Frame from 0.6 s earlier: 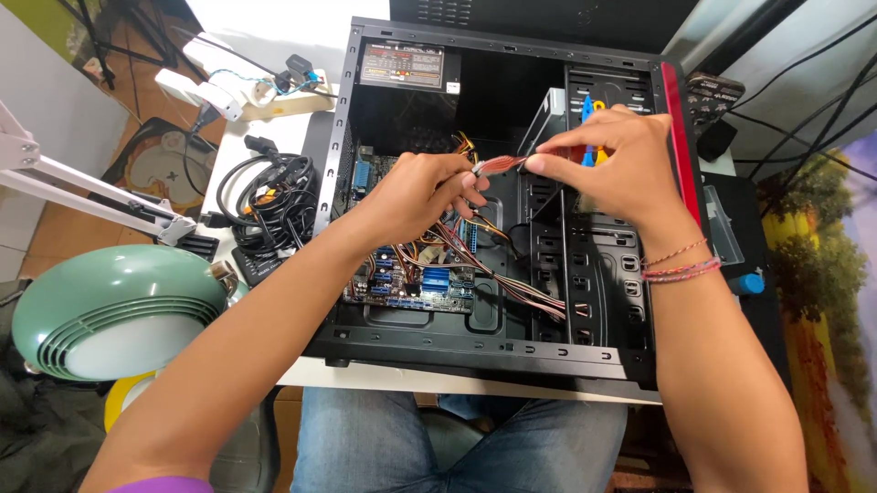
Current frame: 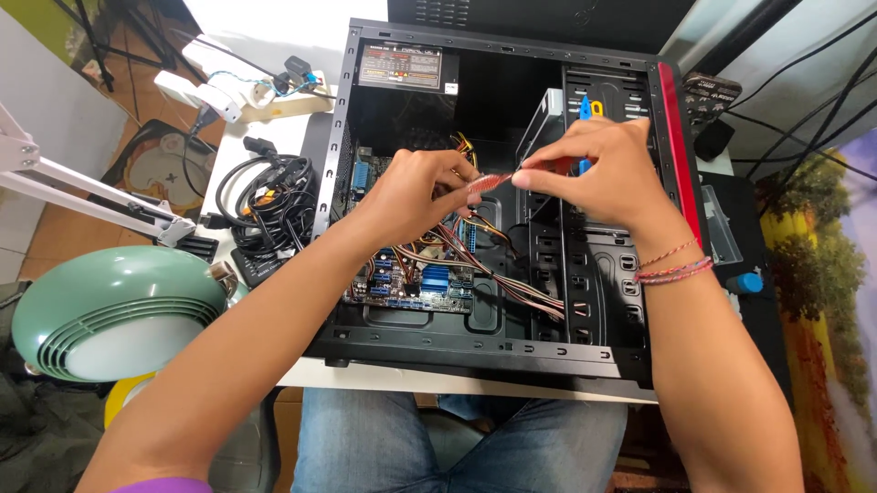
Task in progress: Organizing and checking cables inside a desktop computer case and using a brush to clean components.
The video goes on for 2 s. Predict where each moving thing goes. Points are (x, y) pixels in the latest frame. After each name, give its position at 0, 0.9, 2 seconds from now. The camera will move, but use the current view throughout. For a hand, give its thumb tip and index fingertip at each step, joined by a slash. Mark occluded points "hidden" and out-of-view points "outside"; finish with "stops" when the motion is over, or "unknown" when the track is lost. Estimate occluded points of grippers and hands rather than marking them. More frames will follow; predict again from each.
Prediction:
left hand: (477, 195)/(472, 188) (470, 197)/(463, 179) (479, 195)/(478, 166)

